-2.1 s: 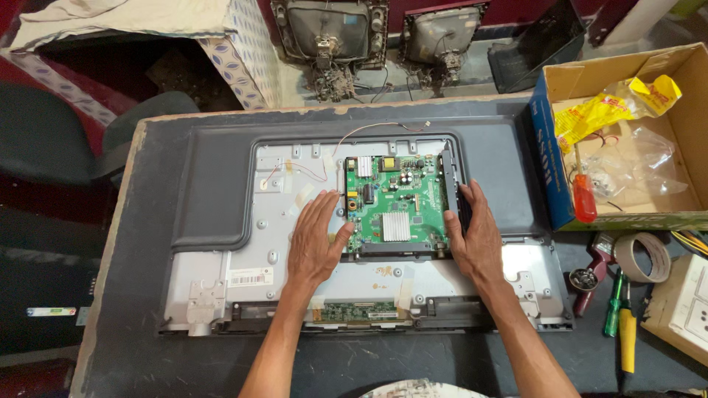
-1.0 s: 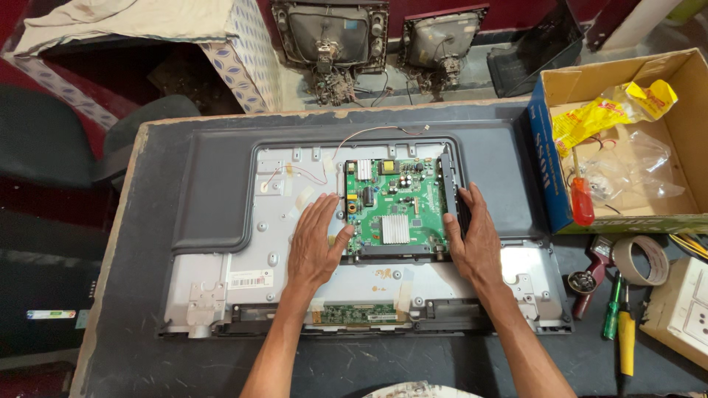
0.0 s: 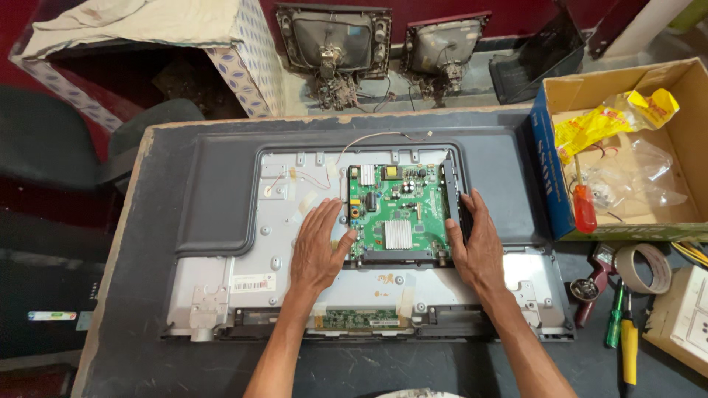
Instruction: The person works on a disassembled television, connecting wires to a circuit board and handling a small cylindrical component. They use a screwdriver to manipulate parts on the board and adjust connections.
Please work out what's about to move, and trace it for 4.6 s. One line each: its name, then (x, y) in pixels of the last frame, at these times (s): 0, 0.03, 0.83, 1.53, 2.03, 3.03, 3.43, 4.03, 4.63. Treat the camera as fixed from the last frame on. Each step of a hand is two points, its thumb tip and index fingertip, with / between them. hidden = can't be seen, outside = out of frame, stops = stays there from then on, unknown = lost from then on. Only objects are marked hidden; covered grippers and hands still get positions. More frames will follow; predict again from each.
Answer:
thin pale wire with connector: (371, 135) (371, 135) (369, 137) (352, 138) (360, 122) (359, 128) stops
left hand: (355, 231)/(338, 204) (355, 231)/(338, 204) (343, 218)/(332, 199) (393, 145)/(398, 124) (405, 138)/(412, 124) (398, 159)/(413, 153) (404, 157)/(413, 153) (413, 158)/(415, 156) (407, 165)/(410, 163)
right hand: (449, 219)/(476, 190) (449, 219)/(476, 190) (436, 139)/(429, 137) (429, 139)/(428, 122) (422, 134)/(418, 123) (422, 157)/(420, 147) (420, 158)/(424, 143) (423, 157)/(424, 140) (419, 160)/(426, 133)

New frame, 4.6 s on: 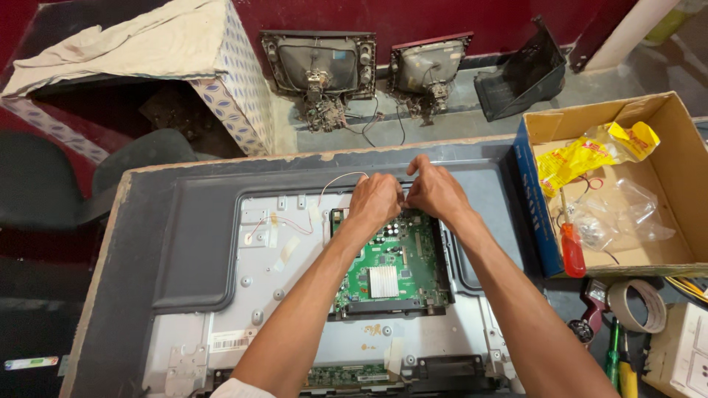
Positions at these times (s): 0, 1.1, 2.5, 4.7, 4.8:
black display cable: hidden hidden hidden outside (698, 355)
blue open cardboard box: (611, 185) (635, 177) (653, 168) stops
left hand: (396, 205)/(399, 202) (352, 281)/(353, 263) (393, 396)/(360, 337) (416, 387)/(379, 338) (407, 397)/(362, 338)
right hand: (408, 201)/(413, 173) (584, 238)/(580, 221) (473, 389)/(490, 330) outside outside

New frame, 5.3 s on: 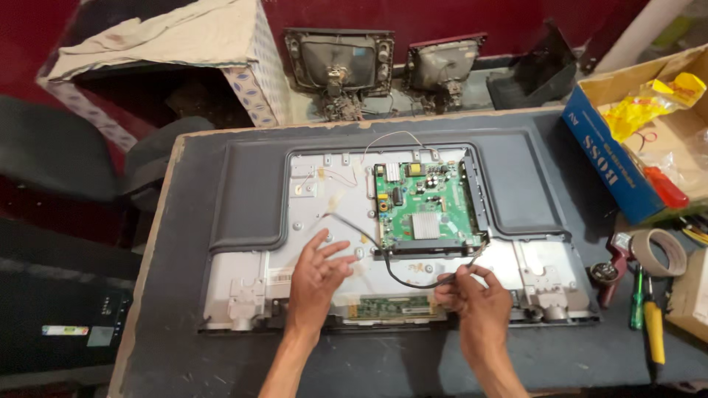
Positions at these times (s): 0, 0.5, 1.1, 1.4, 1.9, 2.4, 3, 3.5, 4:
black display cable: (389, 269) (363, 259) (349, 256) (350, 254) (351, 247) (351, 252) (341, 253) (334, 250) (332, 244)
left hand: (348, 264)/(327, 233) (361, 271)/(356, 246) (347, 279)/(351, 251) (345, 258)/(348, 226) (345, 241)/(356, 212) (341, 280)/(334, 238) (379, 294)/(388, 276) (369, 294)/(404, 271) (374, 282)/(407, 272)
right hand: (463, 270)/(463, 269) (414, 302)/(415, 300) (409, 300)/(405, 293) (410, 310)/(412, 276) (409, 299)/(407, 290) (422, 285)/(422, 279) (410, 291)/(410, 284) (433, 293)/(434, 276) (401, 325)/(417, 308)

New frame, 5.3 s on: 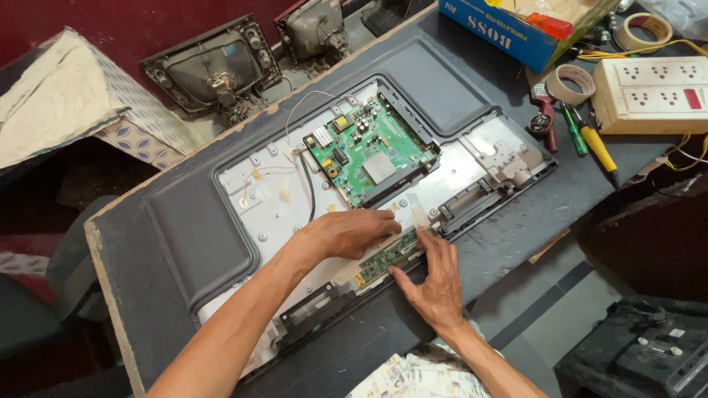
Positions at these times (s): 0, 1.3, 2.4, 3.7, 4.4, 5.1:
right hand: (392, 270)/(418, 228) (389, 271)/(417, 228) (389, 270)/(418, 230) (372, 279)/(424, 240) stops

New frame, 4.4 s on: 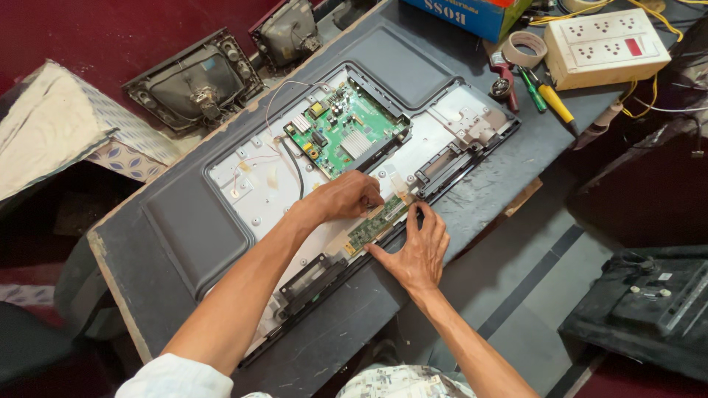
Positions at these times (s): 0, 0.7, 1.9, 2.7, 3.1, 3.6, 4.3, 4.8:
black display cable: (301, 192) (302, 193) (303, 192) (307, 197) (300, 204) (312, 212) stops
small round container of screws: (500, 90) (500, 90) (500, 90) (500, 90) (500, 90) (511, 90) (494, 86) (469, 98)
left hand: (362, 211)/(383, 205) (363, 210)/(386, 204) (366, 211)/(382, 207) (346, 237)/(353, 201) (351, 244)/(349, 221) (366, 260)/(351, 239) (490, 110)/(459, 87) (471, 112)/(456, 94)
right hand: (367, 248)/(411, 206) (367, 248)/(412, 207) (367, 247)/(412, 206) (376, 254)/(419, 210) (417, 239)/(433, 219) (517, 105)/(515, 68) (495, 104)/(511, 46) (475, 114)/(481, 60)

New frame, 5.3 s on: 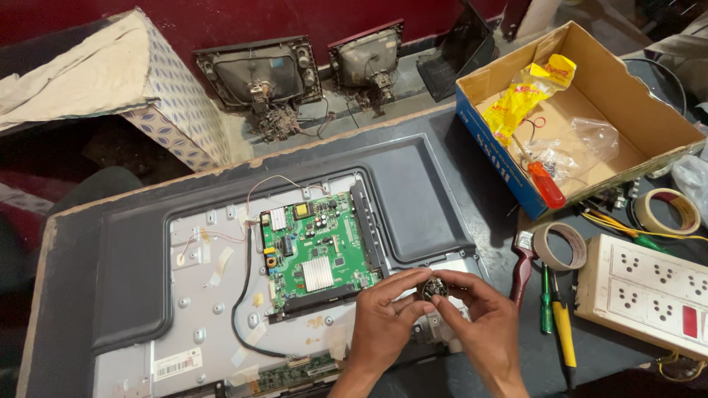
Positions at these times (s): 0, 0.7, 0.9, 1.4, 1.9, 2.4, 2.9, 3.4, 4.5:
small round container of screws: (435, 290) (431, 285) (432, 286) (434, 286) (435, 287) (437, 290) (436, 287) (431, 280) (430, 271)
left hand: (429, 304)/(429, 271) (432, 301)/(428, 271) (433, 301)/(429, 270) (435, 302)/(431, 271) (434, 301)/(430, 272) (438, 304)/(434, 276) (435, 301)/(429, 270) (432, 296)/(426, 265) (432, 285)/(427, 257)
right hand: (435, 301)/(439, 272) (446, 289)/(440, 273) (444, 288)/(439, 274) (444, 288)/(441, 275) (437, 294)/(437, 273) (448, 281)/(442, 273) (454, 290)/(446, 270) (446, 301)/(429, 283) (438, 293)/(429, 269)

